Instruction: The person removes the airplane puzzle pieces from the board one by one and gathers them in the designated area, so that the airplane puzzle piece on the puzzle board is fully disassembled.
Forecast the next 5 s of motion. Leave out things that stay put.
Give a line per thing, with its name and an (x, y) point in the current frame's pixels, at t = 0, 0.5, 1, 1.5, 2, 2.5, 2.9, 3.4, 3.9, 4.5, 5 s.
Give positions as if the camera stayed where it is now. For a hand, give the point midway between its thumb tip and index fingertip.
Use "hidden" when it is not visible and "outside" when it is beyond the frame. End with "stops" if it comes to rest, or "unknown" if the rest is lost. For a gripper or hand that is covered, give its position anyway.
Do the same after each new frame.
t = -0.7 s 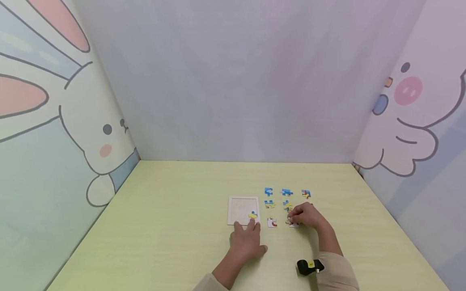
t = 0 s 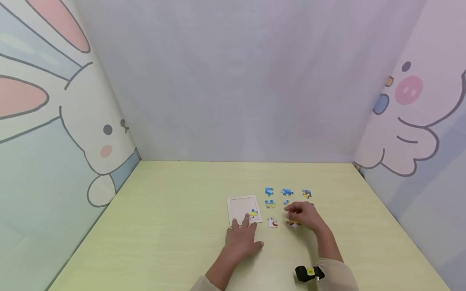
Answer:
white, yellow and blue puzzle piece: (254, 215) (254, 215) (254, 215) (252, 215) (251, 217) (252, 216) (251, 215) (252, 214) (255, 214) (260, 214) (268, 216)
left hand: (260, 237) (249, 227) (240, 222) (237, 220) stops
right hand: (288, 216) (272, 213) (259, 212) (254, 214) (252, 218) (252, 218) (252, 218) (255, 212) (258, 213) (263, 214) (271, 216)

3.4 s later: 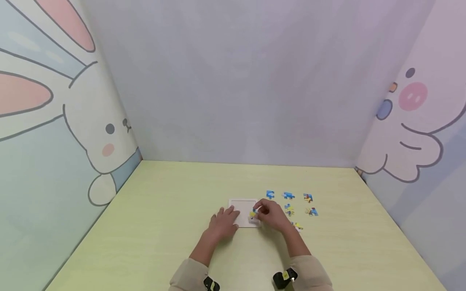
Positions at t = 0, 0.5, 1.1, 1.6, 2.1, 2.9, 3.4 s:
white, yellow and blue puzzle piece: (254, 217) (257, 217) (261, 217) (269, 220) (283, 221) (304, 223) (321, 225)
right hand: (257, 215) (259, 216) (265, 217) (273, 219) (286, 221) (309, 222) (326, 223)

